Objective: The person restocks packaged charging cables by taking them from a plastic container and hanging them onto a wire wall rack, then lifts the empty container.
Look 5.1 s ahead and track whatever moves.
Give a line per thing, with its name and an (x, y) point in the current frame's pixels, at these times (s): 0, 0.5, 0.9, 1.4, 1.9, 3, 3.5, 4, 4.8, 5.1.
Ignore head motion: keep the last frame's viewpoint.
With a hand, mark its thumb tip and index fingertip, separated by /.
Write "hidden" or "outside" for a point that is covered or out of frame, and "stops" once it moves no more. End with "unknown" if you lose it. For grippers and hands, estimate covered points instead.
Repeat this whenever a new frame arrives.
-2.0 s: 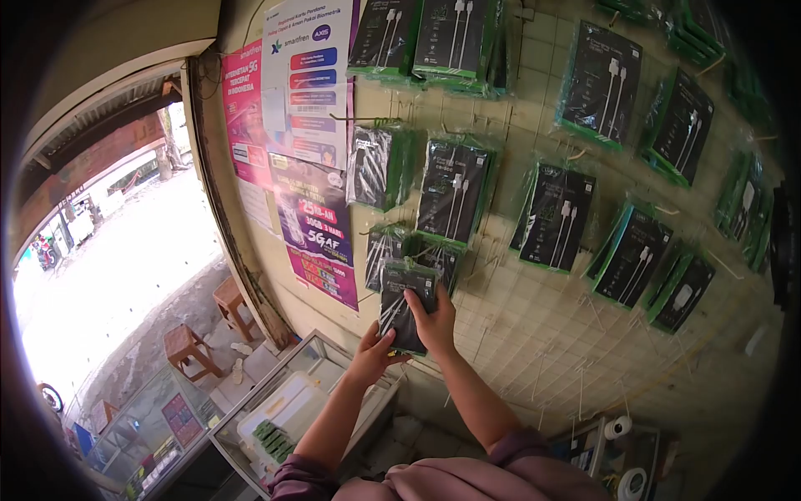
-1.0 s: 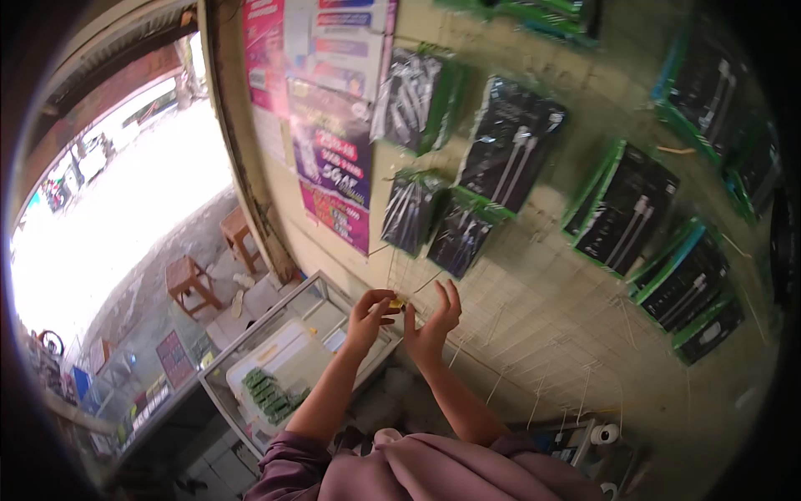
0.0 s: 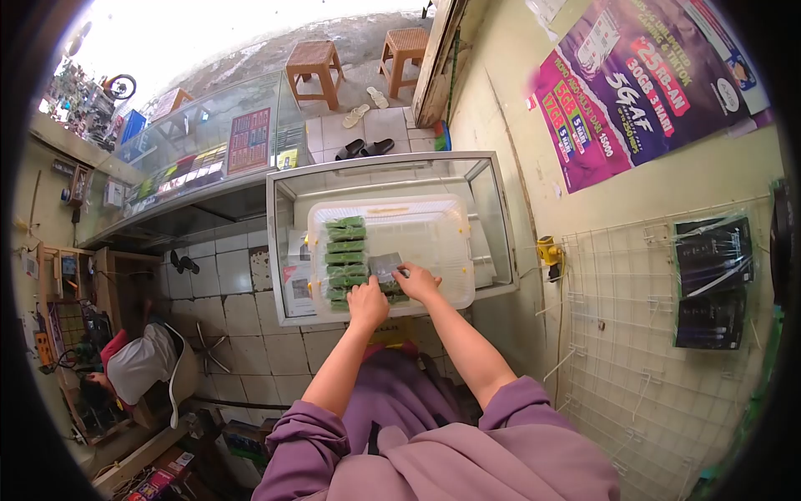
black and green cable package: (387, 274) (428, 277) (545, 353) (680, 382) (711, 368) (715, 333) stops
black and green cable package: hidden hidden hidden hidden hidden hidden hidden (391, 285) (477, 328) (576, 368)
left hand: (380, 295)/(374, 286) (423, 288)/(413, 259) (541, 352)/(539, 323) (694, 393)/(691, 367) (724, 376)/(726, 348) (702, 359)/(723, 338) (511, 312)/(514, 294) (384, 301)/(371, 297) (484, 346)/(504, 298) (606, 398)/(602, 380)
right hand: (392, 273)/(397, 266) (443, 274)/(441, 257) (590, 350)/(636, 298) (665, 423)/(671, 411) (704, 407)/(704, 395) (705, 357)/(707, 359) (571, 352)/(591, 339) (409, 289)/(412, 279) (498, 343)/(511, 280) (622, 420)/(661, 376)

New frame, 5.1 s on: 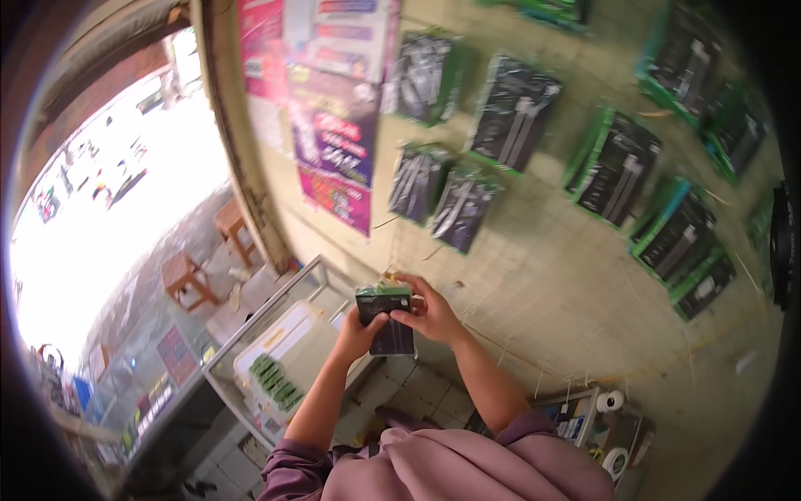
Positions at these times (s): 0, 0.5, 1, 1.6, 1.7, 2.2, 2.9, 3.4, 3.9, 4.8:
black and green cable package: (387, 321) (472, 274) (479, 263) (488, 268) (488, 267) (506, 242) (519, 226) stops
black and green cable package: hidden hidden hidden hidden hidden hidden hidden (251, 362) (256, 361) (306, 340)
left hand: (390, 316)/(385, 312) (479, 272)/(459, 246) (486, 263)/(467, 234) (502, 266)/(498, 223) (506, 262)/(504, 216) (520, 256)/(522, 217) (369, 350)/(366, 340) (274, 391)/(267, 385) (259, 369)/(246, 366) (274, 336)/(276, 332)
right hand: (394, 316)/(398, 277) (493, 294)/(503, 287) (498, 283)/(506, 286) (515, 251)/(524, 225) (519, 245)/(529, 219) (535, 226)/(544, 209) (399, 320)/(412, 297) (290, 373)/(278, 362) (268, 359)/(257, 352) (319, 318)/(308, 310)

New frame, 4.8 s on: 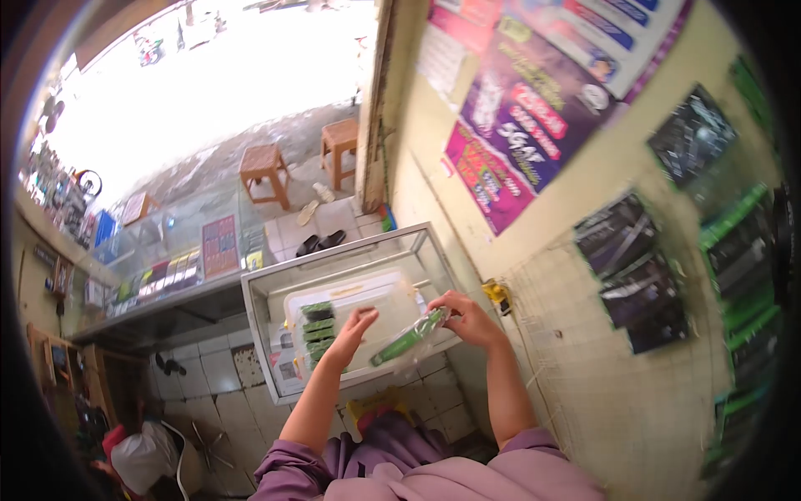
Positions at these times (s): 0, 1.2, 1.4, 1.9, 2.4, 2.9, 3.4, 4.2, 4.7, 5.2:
black and green cable package: (411, 338) (642, 356) (639, 351) (651, 334) (657, 328) stops
black and green cable package: hidden hidden hidden hidden hidden (311, 315) (320, 310) (447, 383) (622, 373) (654, 364)
left hand: (366, 308)/(366, 300) (638, 367)/(626, 358) (637, 359)/(627, 351) (631, 362)/(640, 334) (508, 384)/(508, 377) (327, 365)/(322, 350) (314, 320)/(305, 302) (438, 373)/(455, 351) (633, 370)/(625, 355) (670, 360)/(659, 350)
right hand: (439, 320)/(432, 305) (662, 381)/(670, 368) (655, 373)/(662, 361) (669, 350)/(681, 351) (551, 397)/(568, 385) (363, 352)/(357, 345) (334, 313)/(328, 304) (480, 361)/(467, 327) (610, 405)/(626, 389) (653, 393)/(661, 386)

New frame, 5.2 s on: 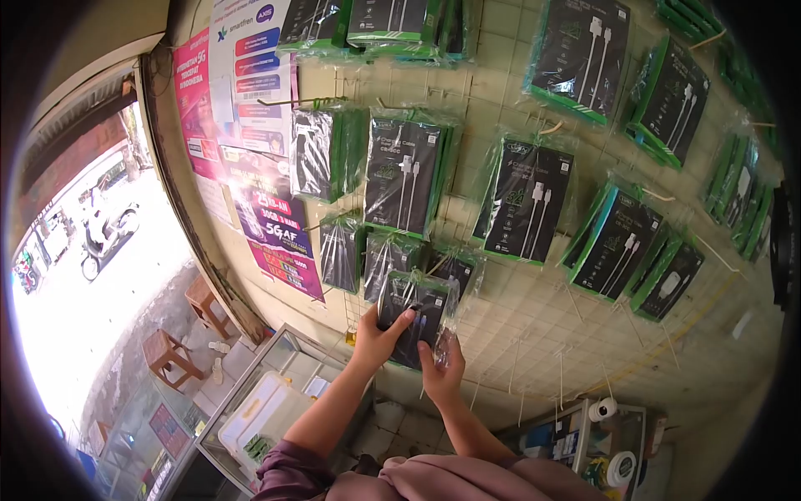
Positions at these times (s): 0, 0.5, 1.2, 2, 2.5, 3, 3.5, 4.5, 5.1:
black and green cable package: (414, 321) (420, 317) (447, 281) (447, 281) (447, 281) (447, 281) (447, 281) (447, 281) hidden
black and green cable package: hidden hidden hidden (243, 440) (250, 438) (266, 408) (337, 359) (416, 318) (438, 290)
left hand: (410, 312)/(404, 310) (419, 310)/(411, 307) (385, 362)/(386, 352) (248, 453)/(242, 446) (250, 448)/(241, 440) (262, 418)/(254, 411) (339, 384)/(325, 365) (427, 361)/(400, 307) (432, 339)/(421, 303)
right hand: (422, 343)/(430, 331) (427, 340)/(434, 329) (413, 353)/(440, 333) (256, 432)/(251, 432) (259, 432)/(254, 430) (270, 396)/(257, 392) (341, 377)/(347, 355) (428, 307)/(432, 298) (441, 308)/(470, 288)

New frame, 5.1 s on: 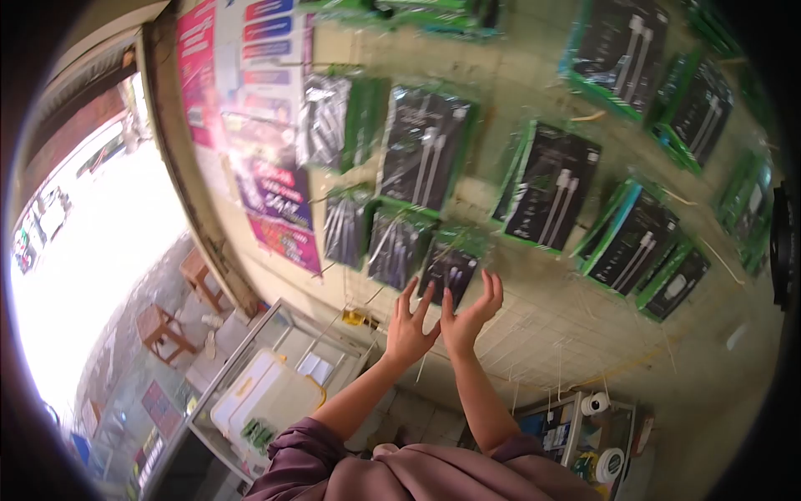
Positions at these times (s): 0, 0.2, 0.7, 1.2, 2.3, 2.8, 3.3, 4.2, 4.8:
black and green cable package: hidden hidden (232, 428) (246, 425) (381, 367) (545, 365) (555, 345) (551, 299) (551, 299)
left hand: (439, 323)/(430, 284) (375, 361)/(366, 339) (253, 443)/(241, 435) (248, 429)/(237, 430) (393, 393)/(365, 359) (524, 413)/(542, 360) (547, 394)/(561, 340) (427, 394)/(422, 367) (263, 450)/(245, 442)
right hand: (452, 291)/(484, 273) (375, 343)/(390, 321) (265, 431)/(256, 425) (255, 422)/(248, 419) (379, 388)/(381, 369) (553, 378)/(562, 362) (570, 351)/(573, 336) (440, 382)/(466, 359) (278, 440)/(266, 424)

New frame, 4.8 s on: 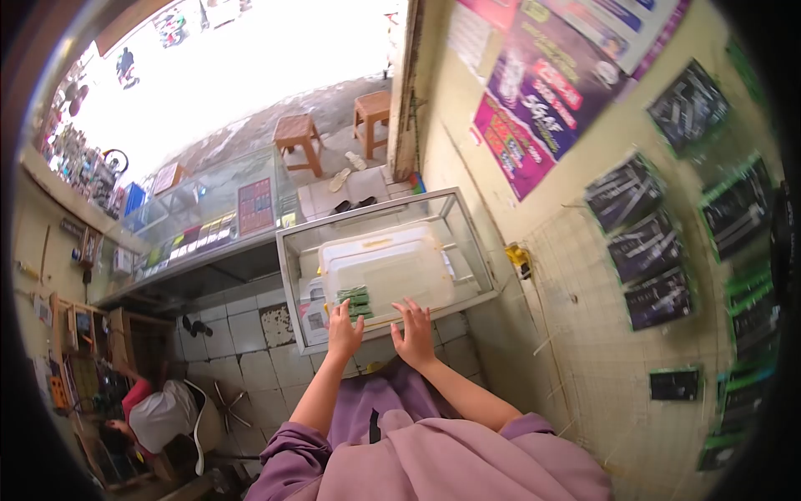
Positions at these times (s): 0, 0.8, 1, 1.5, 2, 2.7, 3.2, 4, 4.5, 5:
black and green cable package: (353, 293) (355, 277) (357, 276) (430, 249) (622, 388) (685, 451) (688, 454) (696, 454) (697, 418) (694, 402)
left hand: (361, 319)/(347, 300) (355, 293)/(342, 275) (359, 290)/(345, 272) (431, 269)/(415, 249) (597, 370)/(607, 340) (665, 437)/(689, 412) (663, 434)/(685, 417) (667, 441)/(694, 422) (672, 413)/(695, 398) (576, 371)/(583, 358)
right hand: (394, 325)/(398, 302) (365, 281)/(363, 272) (367, 281)/(365, 273) (416, 266)/(434, 255) (617, 387)/(633, 372) (672, 449)/(678, 442) (670, 453)/(678, 444) (681, 442)/(700, 433) (685, 407)/(703, 402) (612, 389)/(624, 383)

